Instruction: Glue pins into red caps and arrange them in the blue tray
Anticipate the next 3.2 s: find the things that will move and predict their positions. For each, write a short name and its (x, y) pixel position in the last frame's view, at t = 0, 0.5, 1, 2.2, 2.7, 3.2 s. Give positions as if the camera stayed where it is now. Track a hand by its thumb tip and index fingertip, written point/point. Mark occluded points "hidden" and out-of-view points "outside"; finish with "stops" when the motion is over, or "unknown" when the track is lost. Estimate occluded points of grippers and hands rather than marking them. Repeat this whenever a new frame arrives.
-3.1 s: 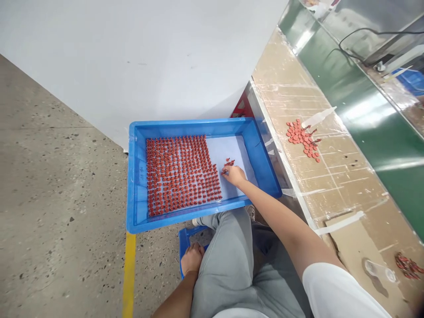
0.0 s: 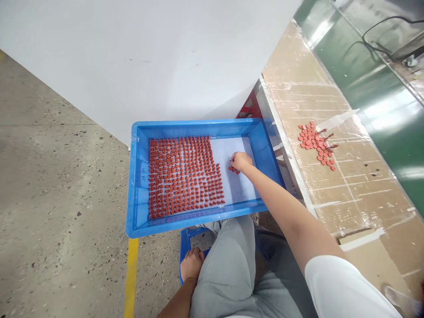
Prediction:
red cap with pin: (231, 162) (219, 159) (217, 158) (216, 159) stops
red cap with pin: (231, 169) (231, 169) (231, 169) (231, 169) (230, 165) (227, 161)
right hand: (231, 163)/(232, 161) (222, 159)/(220, 160) (220, 159)/(216, 159) (221, 159)/(215, 153) (230, 170)/(229, 166) (226, 166)/(225, 162)

